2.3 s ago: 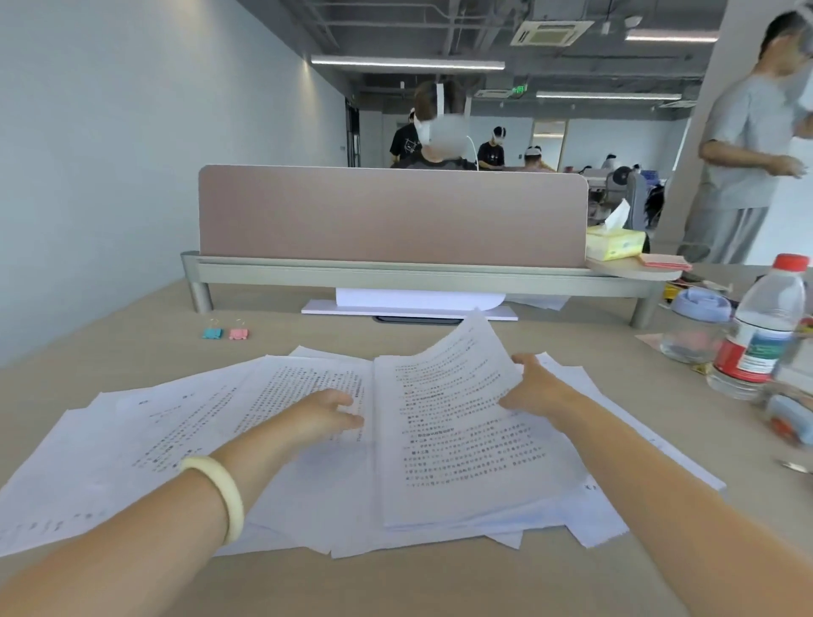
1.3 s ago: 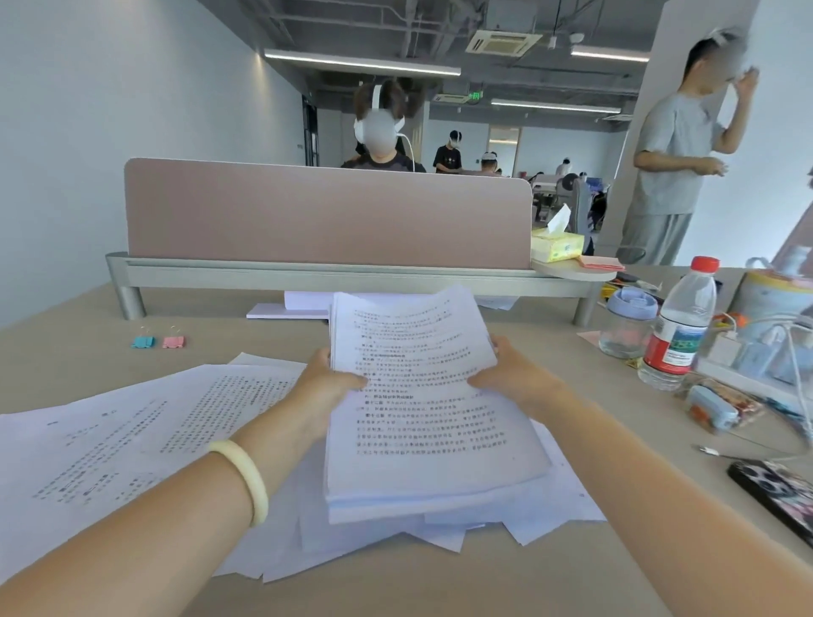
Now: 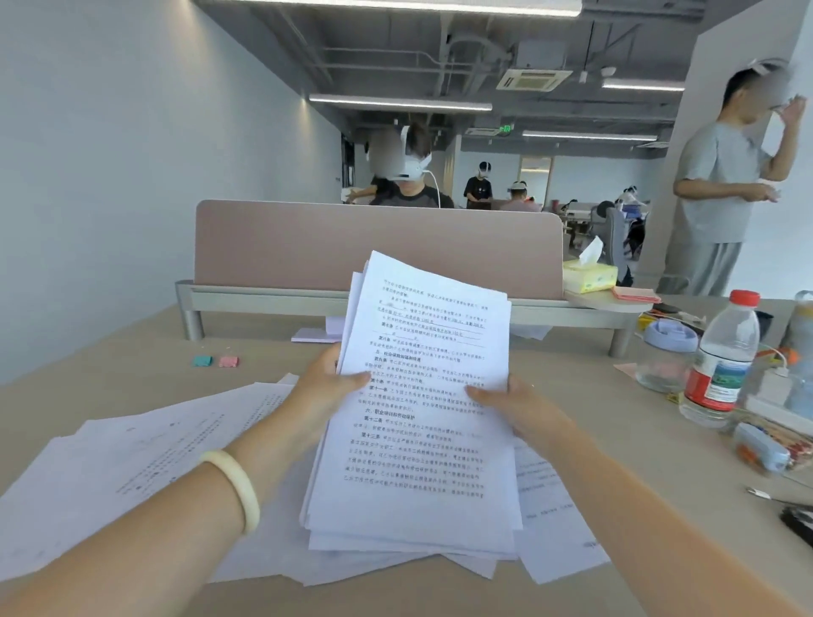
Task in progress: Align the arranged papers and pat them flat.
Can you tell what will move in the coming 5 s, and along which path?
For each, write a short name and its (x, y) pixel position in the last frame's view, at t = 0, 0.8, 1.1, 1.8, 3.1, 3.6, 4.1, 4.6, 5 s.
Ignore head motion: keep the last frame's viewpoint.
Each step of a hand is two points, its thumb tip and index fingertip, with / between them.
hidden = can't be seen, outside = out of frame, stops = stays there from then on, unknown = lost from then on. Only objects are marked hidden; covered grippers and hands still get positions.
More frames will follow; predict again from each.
stack of printed papers: (419, 407) (321, 336) (313, 370) (326, 460) (349, 456) (366, 480) (335, 443) (316, 352) (305, 366)
left hand: (369, 378)/(371, 353) (265, 361)/(254, 347) (253, 374)/(257, 348) (226, 489)/(179, 426) (230, 489)/(171, 431) (285, 445)/(255, 430) (284, 431)/(294, 413) (283, 332)/(277, 310) (263, 328)/(267, 310)
right hand: (462, 394)/(463, 381) (363, 351)/(362, 328) (363, 358)/(354, 346) (343, 418)/(339, 406) (364, 413)/(358, 408) (408, 448)/(393, 446) (382, 424)/(378, 386) (354, 305)/(371, 273) (369, 293)/(373, 287)

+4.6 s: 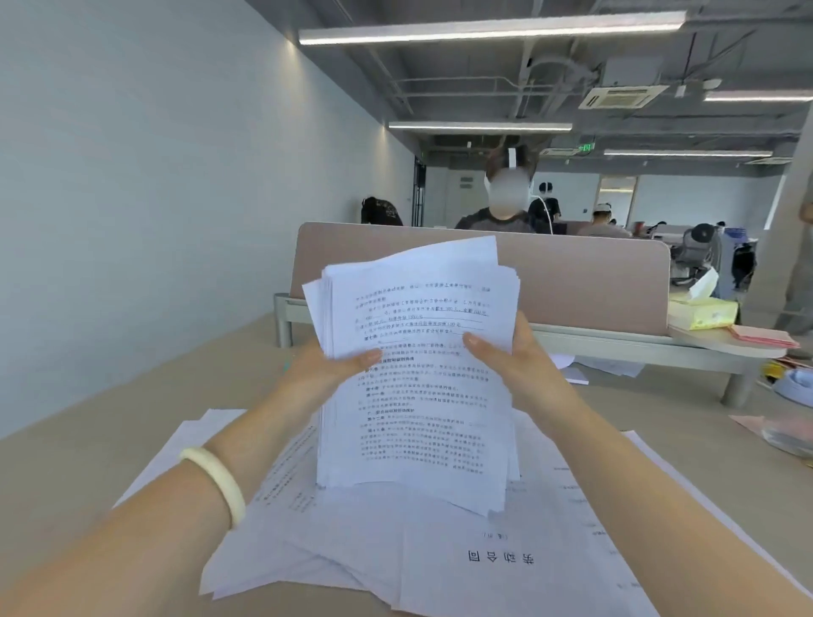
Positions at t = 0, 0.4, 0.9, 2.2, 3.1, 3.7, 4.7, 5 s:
stack of printed papers: (417, 375) (405, 389) (418, 328) (409, 382) (426, 381) (514, 535) (572, 519) (607, 396)
loose printed sheets: (241, 490) (241, 490) (241, 490) (241, 490) (241, 490) (241, 490) (288, 491) (284, 499)
left hand: (389, 354)/(379, 330) (373, 349)/(369, 330) (383, 313)/(378, 293) (382, 400)/(379, 379) (399, 378)/(389, 367) (450, 470)/(446, 463) (397, 506)/(389, 469) (379, 501)/(378, 457)
right hand: (459, 332)/(473, 300) (473, 320)/(474, 314) (474, 321)/(463, 312) (468, 285)/(515, 203) (473, 380)/(469, 365) (545, 500)/(541, 474) (609, 474)/(598, 459) (651, 390)/(636, 365)

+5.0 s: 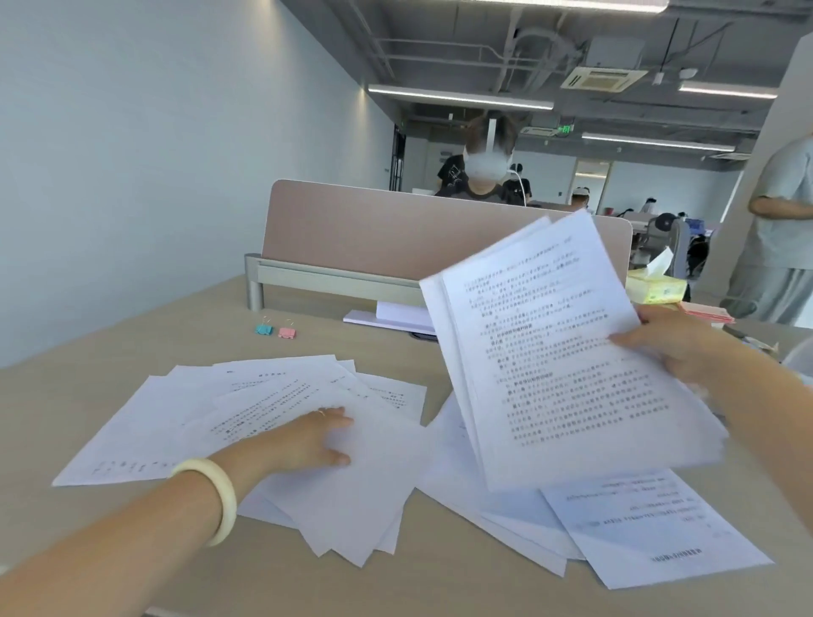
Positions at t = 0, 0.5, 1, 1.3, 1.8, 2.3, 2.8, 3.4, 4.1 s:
stack of printed papers: (565, 356) (361, 427) (341, 456) (347, 462) (364, 417) (353, 320) (327, 313) (296, 325) (299, 439)
loose printed sheets: (260, 433) (264, 458) stops
left hand: (350, 450)/(350, 411) (210, 395)/(201, 408) (221, 407)/(226, 410) (223, 413)/(226, 415) (286, 387)/(287, 395) (313, 308)/(309, 284) (297, 283)/(286, 257) (260, 318)/(251, 294) (239, 424)/(225, 422)
right hand: (604, 350)/(593, 329) (404, 392)/(383, 383) (369, 418)/(364, 406) (371, 425)/(366, 419) (408, 400)/(400, 384) (396, 318)/(393, 289) (380, 266)/(385, 258) (357, 322)/(374, 305) (349, 411)/(362, 400)

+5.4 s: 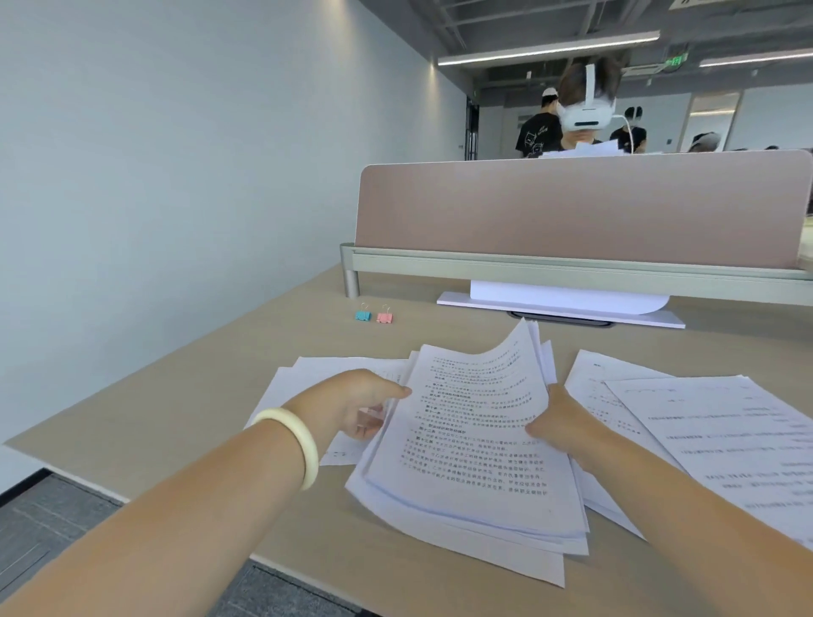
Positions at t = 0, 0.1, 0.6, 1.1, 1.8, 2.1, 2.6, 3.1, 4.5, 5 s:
stack of printed papers: (476, 445) (477, 447) (425, 362) (413, 299) (411, 304) (409, 309) (403, 272) (390, 308) (403, 446) (421, 458)
loose printed sheets: (311, 388) (311, 388) (311, 388) (311, 388) (311, 388) (311, 388) (311, 388) (311, 388) (307, 434) (307, 456)
left hand: (414, 397)/(401, 398) (417, 400)/(407, 405) (375, 368)/(373, 345) (366, 289)/(363, 262) (295, 182)/(353, 204) (291, 184)/(350, 206) (274, 195)/(329, 200) (347, 284)/(339, 276) (374, 385)/(348, 381) (357, 385)/(351, 396)
right hand: (531, 427)/(529, 406) (531, 428)/(530, 405) (485, 369)/(518, 358) (465, 270)/(466, 248) (464, 240)/(479, 221) (463, 241)/(461, 224) (460, 204)/(458, 194) (432, 306)/(427, 286) (466, 378)/(490, 369) (466, 388)/(478, 375)

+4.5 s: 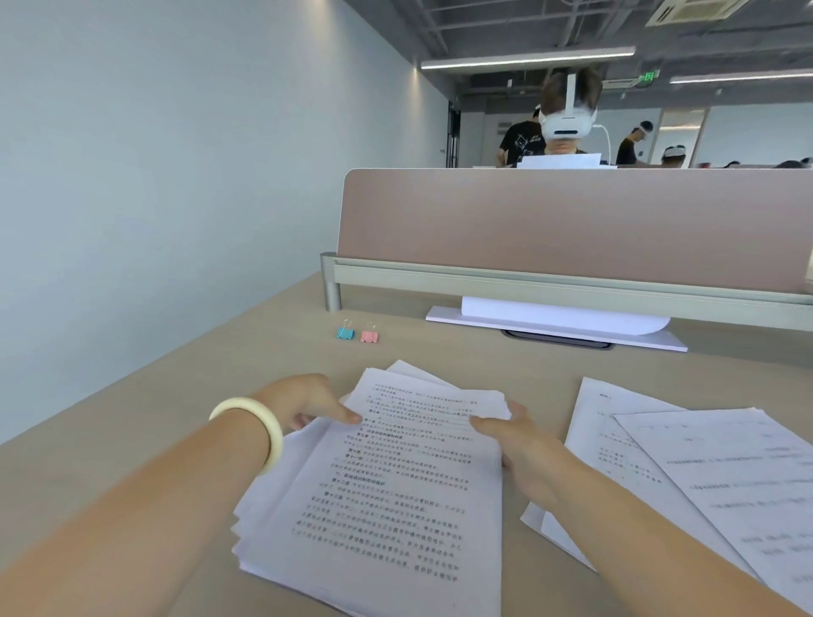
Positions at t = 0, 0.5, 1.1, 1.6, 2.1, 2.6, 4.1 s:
stack of printed papers: (394, 496) (415, 515) (402, 454) (437, 332) (452, 296) (455, 315) outside
loose printed sheets: (280, 490) (278, 529) hidden hidden hidden hidden hidden
left hand: (360, 423)/(330, 415) (341, 428)/(333, 438) (339, 425)/(341, 380) (383, 321)/(360, 289) (370, 277)/(378, 271) (380, 302)/(402, 314) (750, 490)/(757, 474)
right hand: (466, 417)/(491, 403) (468, 431)/(478, 411) (448, 397)/(457, 393) (486, 302)/(488, 285) (504, 268)/(510, 248) (511, 279)/(515, 265) outside

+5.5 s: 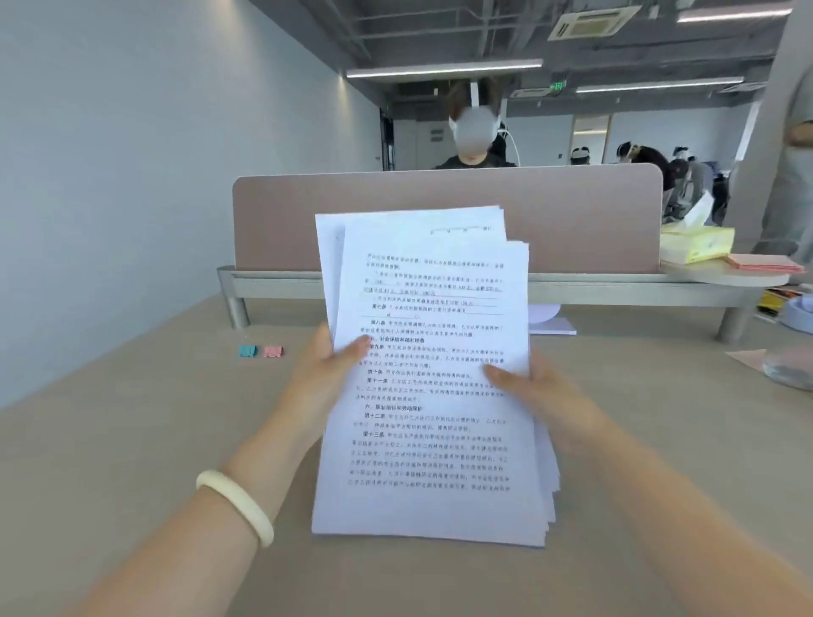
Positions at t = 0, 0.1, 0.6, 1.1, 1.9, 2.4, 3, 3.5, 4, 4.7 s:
stack of printed papers: (432, 382) (424, 314) (410, 311) (394, 346) (437, 350) (433, 340) (427, 337) (428, 345) (411, 348) (434, 312)
left hand: (369, 337)/(366, 318) (353, 290)/(347, 270) (357, 325)/(352, 311) (365, 355)/(357, 345) (344, 357)/(353, 335) (356, 343)/(350, 328) (352, 353)/(345, 333) (316, 333)/(281, 319) (356, 320)/(358, 303) (383, 315)/(379, 300)
right hand: (473, 366)/(473, 351) (480, 315)/(476, 300) (455, 342)/(454, 324) (444, 364)/(443, 342) (526, 354)/(512, 333) (503, 334)/(497, 317) (500, 340)/(501, 326) (514, 299)/(508, 289) (492, 240)/(479, 221) (486, 310)/(486, 296)

